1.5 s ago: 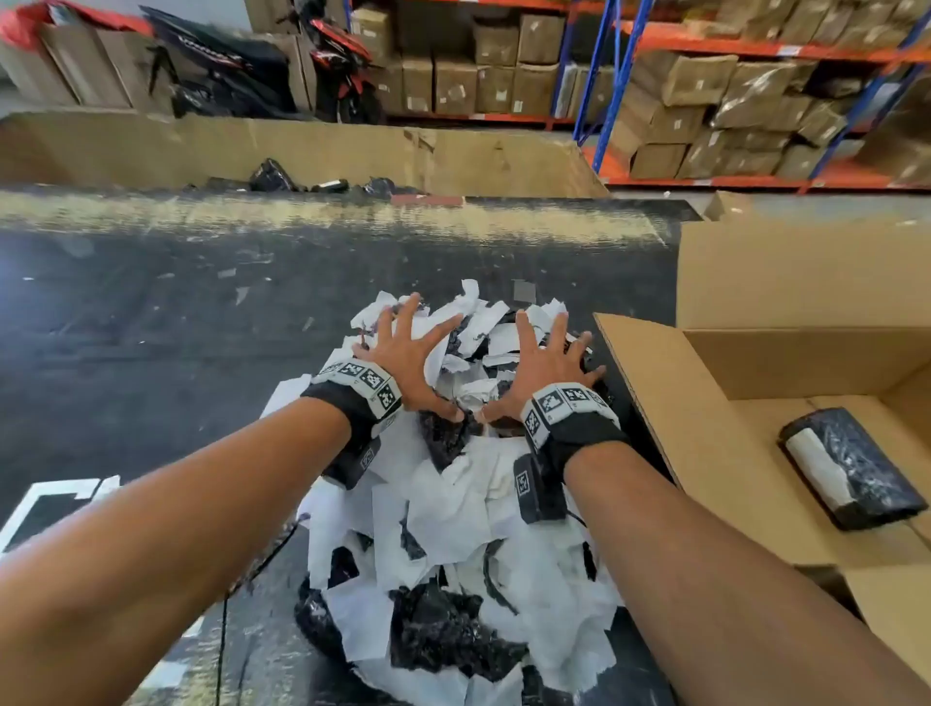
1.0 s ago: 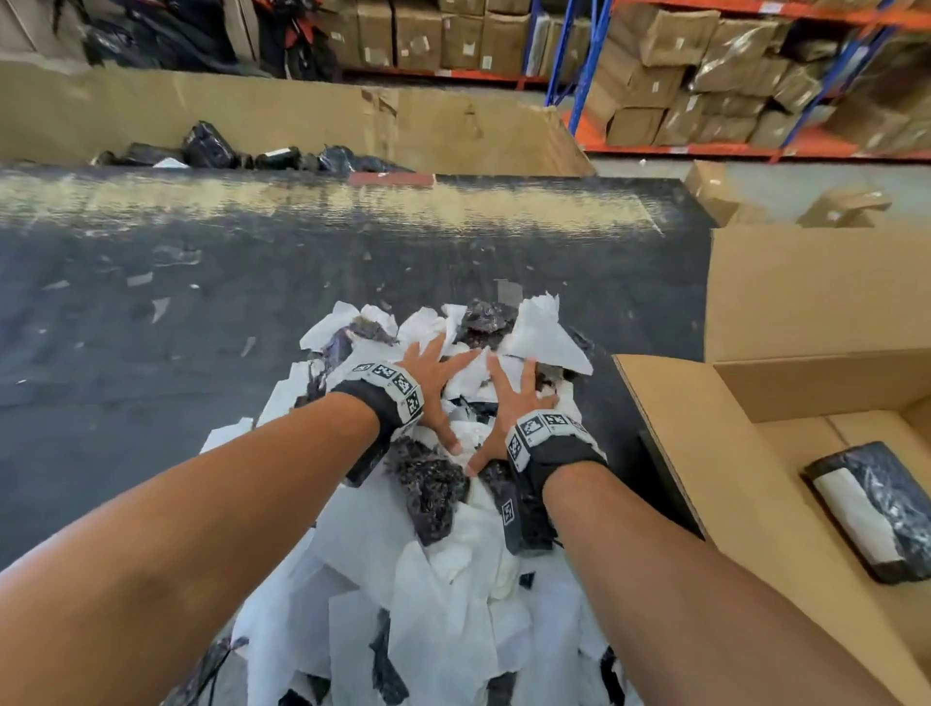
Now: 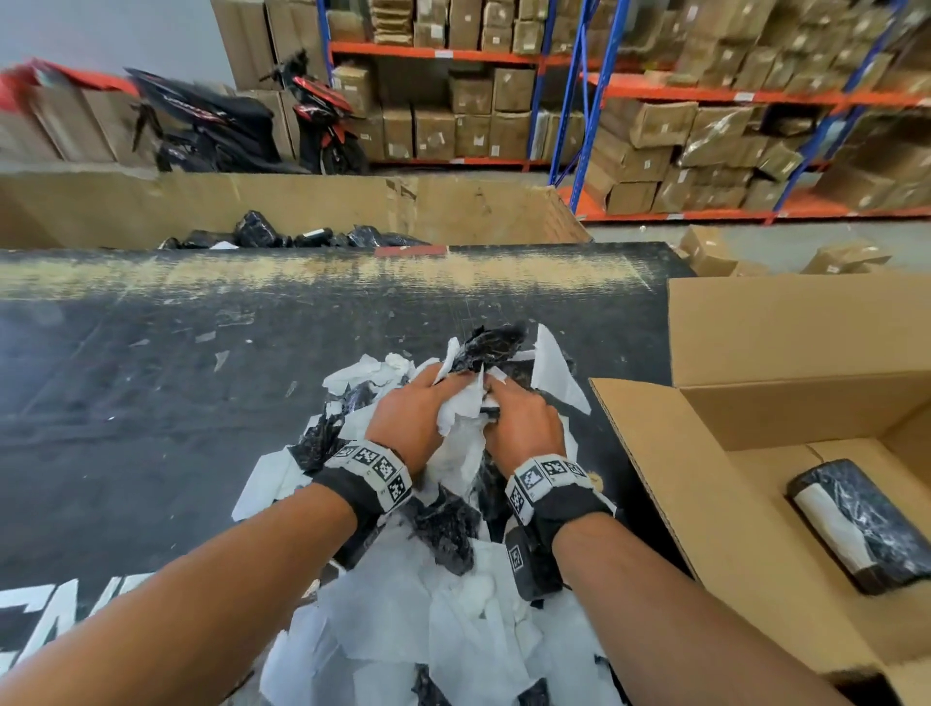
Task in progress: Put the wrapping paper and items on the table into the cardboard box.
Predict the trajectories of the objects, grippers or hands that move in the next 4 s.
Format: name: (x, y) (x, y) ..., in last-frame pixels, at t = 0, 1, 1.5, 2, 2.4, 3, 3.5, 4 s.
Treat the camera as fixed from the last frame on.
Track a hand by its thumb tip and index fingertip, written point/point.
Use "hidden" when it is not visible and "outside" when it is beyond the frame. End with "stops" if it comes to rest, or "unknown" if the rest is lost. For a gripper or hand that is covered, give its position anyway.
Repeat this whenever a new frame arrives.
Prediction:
bunch of white paper and black plastic scraps: (468, 393) (578, 258) outside outside outside outside outside outside
left hand: (430, 422)/(468, 373) (508, 331)/(560, 253) outside outside (924, 485)/(901, 462) outside/(858, 412) (924, 598)/(785, 479) (891, 575)/(789, 483)
right hand: (502, 417)/(481, 374) (603, 329)/(572, 252) outside outside outside outside/(920, 408) outside/(880, 466) outside/(896, 468)

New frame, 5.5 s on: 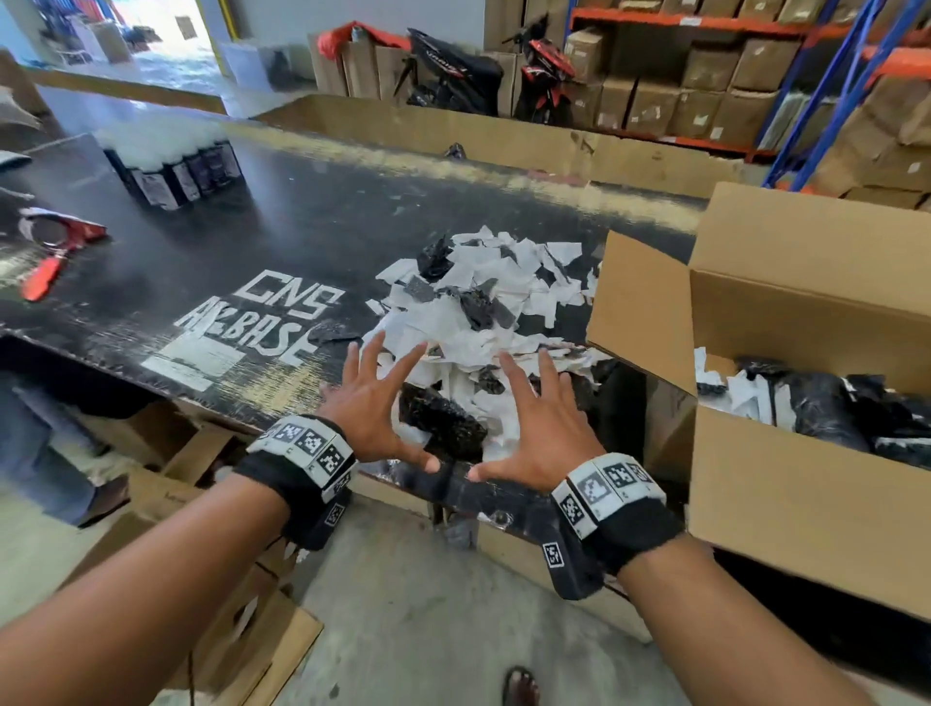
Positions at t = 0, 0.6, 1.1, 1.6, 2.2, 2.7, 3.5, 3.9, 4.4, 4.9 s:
bunch of white paper and black plastic scraps: (458, 378) (467, 353) (469, 353) (472, 347) (454, 279) (437, 242) (539, 101) (895, 142) outside (904, 383)
left hand: (438, 472)/(427, 344) (443, 428)/(464, 337) (447, 414)/(469, 342) (437, 380)/(467, 343) (412, 324)/(445, 277) (387, 286)/(423, 235) (499, 162)/(532, 88) (804, 206)/(879, 121) outside (867, 385)/(870, 340)
right hand: (472, 479)/(504, 354) (483, 430)/(490, 334) (496, 406)/(487, 346) (496, 374)/(489, 357) (485, 324)/(473, 293) (472, 284)/(458, 258) (591, 165)/(579, 119) outside outside outside

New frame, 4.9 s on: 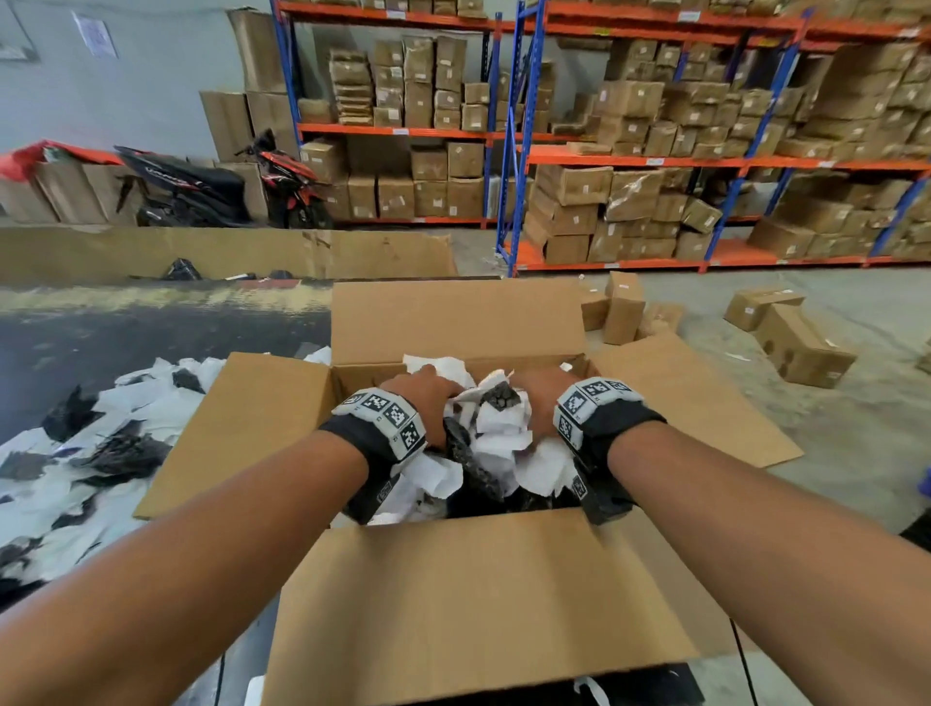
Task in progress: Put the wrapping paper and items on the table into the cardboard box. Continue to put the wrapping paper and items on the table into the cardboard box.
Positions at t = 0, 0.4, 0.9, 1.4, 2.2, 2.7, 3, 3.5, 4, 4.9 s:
bunch of white paper and black plastic scraps: (487, 429) (477, 454) (478, 477) (500, 467) (493, 480) (496, 457) stops
bunch of white paper and black plastic scraps: hidden hidden hidden hidden hidden hidden hidden (25, 500) (25, 500) (69, 473)
left hand: (453, 445)/(457, 400) (467, 379)/(445, 346) (430, 479)/(435, 411) (442, 455)/(444, 377) (410, 512)/(415, 435) (453, 423)/(453, 361) (463, 417)/(462, 340) (267, 574)/(256, 456) outside outside/(9, 540)
right hand: (526, 438)/(522, 400) (520, 432)/(503, 361) (528, 475)/(495, 411) (540, 459)/(497, 390) (549, 496)/(525, 427) (517, 412)/(517, 357) (504, 406)/(511, 325) (278, 563)/(285, 431) outside (91, 578)/(79, 554)

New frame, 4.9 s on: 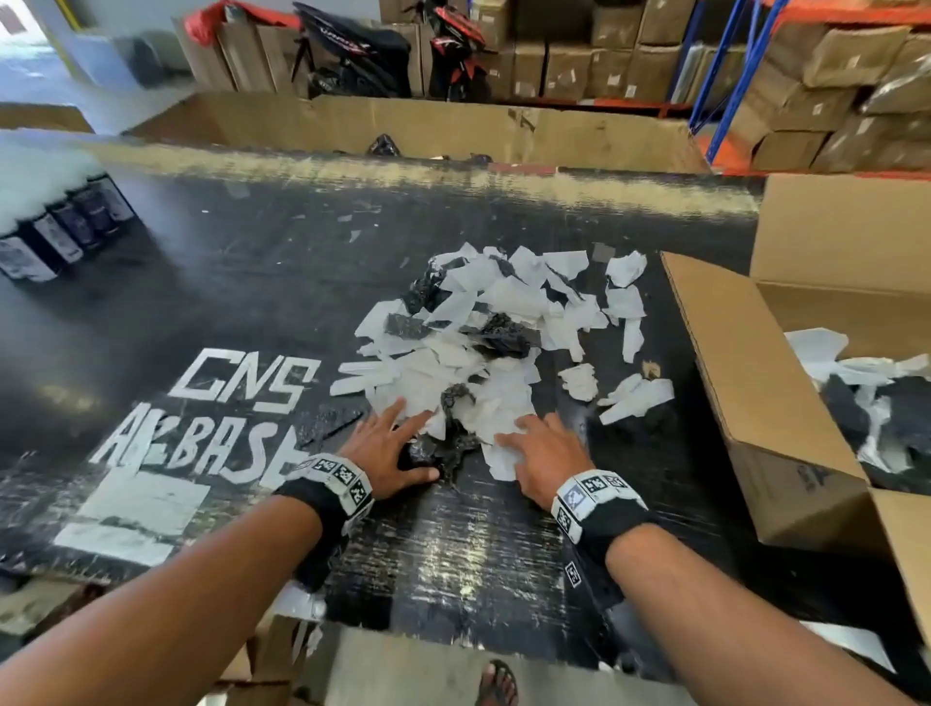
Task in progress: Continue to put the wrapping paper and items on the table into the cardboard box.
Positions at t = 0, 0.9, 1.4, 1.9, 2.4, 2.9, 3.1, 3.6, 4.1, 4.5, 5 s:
bunch of white paper and black plastic scraps: (473, 357) (500, 326) (513, 327) (491, 325) (507, 333) (478, 327) (470, 313) (469, 333) (435, 330) (430, 351) (450, 375)
left hand: (438, 475)/(433, 409) (489, 334)/(474, 322) (491, 278)/(480, 248) (481, 325)/(485, 296) (481, 328)/(484, 297) (468, 344)/(465, 302) (464, 305)/(452, 273) (461, 320)/(451, 270) (419, 342)/(430, 313) (378, 339)/(369, 285) (430, 420)/(424, 341)
right hand: (522, 462)/(496, 436) (532, 346)/(537, 351) (563, 297)/(605, 286) (518, 299)/(515, 314) (553, 241)/(599, 244) (478, 329)/(492, 301) (483, 295)/(495, 287) (460, 295)/(468, 265) (426, 327)/(430, 308) (438, 350)/(454, 315) (491, 346)/(513, 301)

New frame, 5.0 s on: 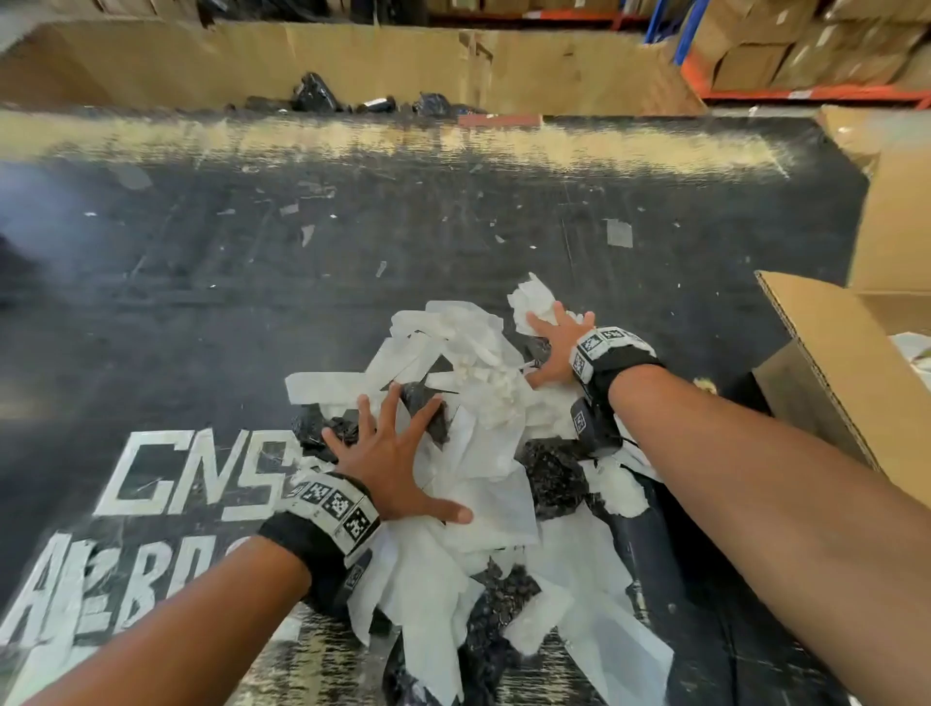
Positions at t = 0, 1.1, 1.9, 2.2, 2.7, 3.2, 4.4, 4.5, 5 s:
bunch of white paper and black plastic scraps: (473, 429) (468, 486) (468, 486) (469, 459) (467, 433) (462, 401) outside outside hidden
left hand: (471, 518)/(438, 396) (410, 627)/(413, 434) (426, 617)/(455, 432) (463, 564)/(465, 428) (428, 476)/(449, 447) (421, 462)/(462, 405) outside outside outside
right hand: (516, 381)/(530, 313) (562, 620)/(531, 442) (560, 596)/(498, 424) (539, 511)/(469, 415) (516, 458)/(473, 420) (532, 445)/(478, 383) outside outside unknown

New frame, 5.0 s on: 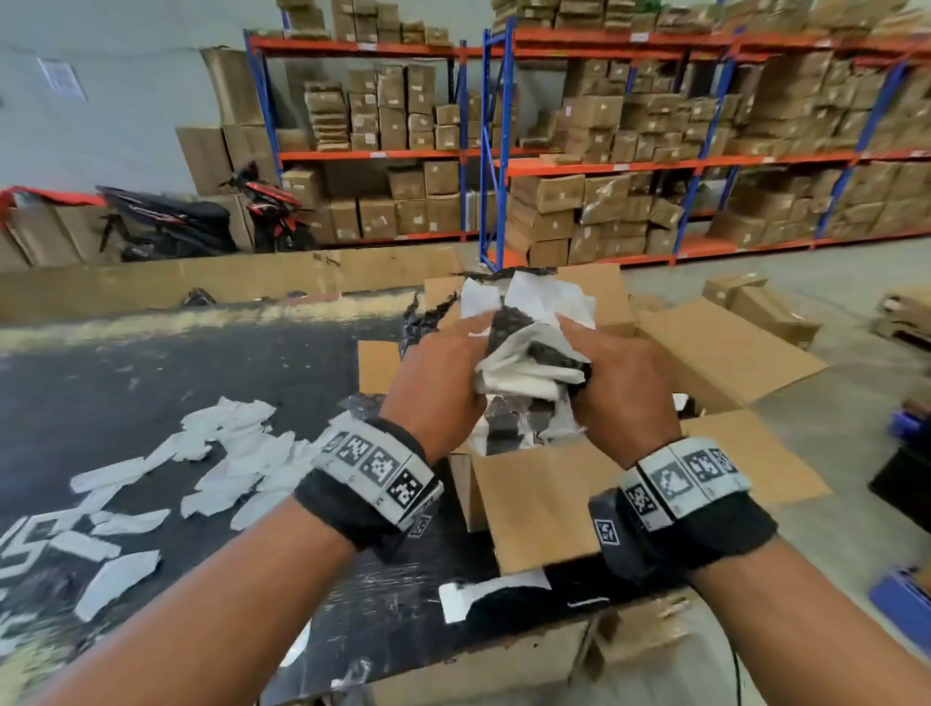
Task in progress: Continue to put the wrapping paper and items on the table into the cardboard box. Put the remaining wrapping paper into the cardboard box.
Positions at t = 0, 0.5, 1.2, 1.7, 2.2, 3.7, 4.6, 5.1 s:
bunch of white paper and black plastic scraps: (516, 349) (614, 313) (595, 397) (569, 419) (574, 411) (525, 408) stops
loose white paper and black plastic scraps: (204, 473) (204, 473) (204, 473) (204, 473) (204, 473) (204, 473) (256, 496) (245, 485)
left hand: (471, 384)/(499, 380) (581, 333)/(594, 332) (599, 375)/(560, 331) (583, 444)/(549, 378) (563, 437)/(530, 386) (212, 702)/(139, 610) (189, 540)/(139, 511) (208, 521)/(207, 467)
right hand: (559, 364)/(537, 318) (633, 325)/(623, 325) (616, 375)/(581, 330) (602, 442)/(565, 395) (618, 410)/(588, 371) (283, 648)/(261, 566) (298, 497)/(325, 448) (223, 503)/(254, 466)

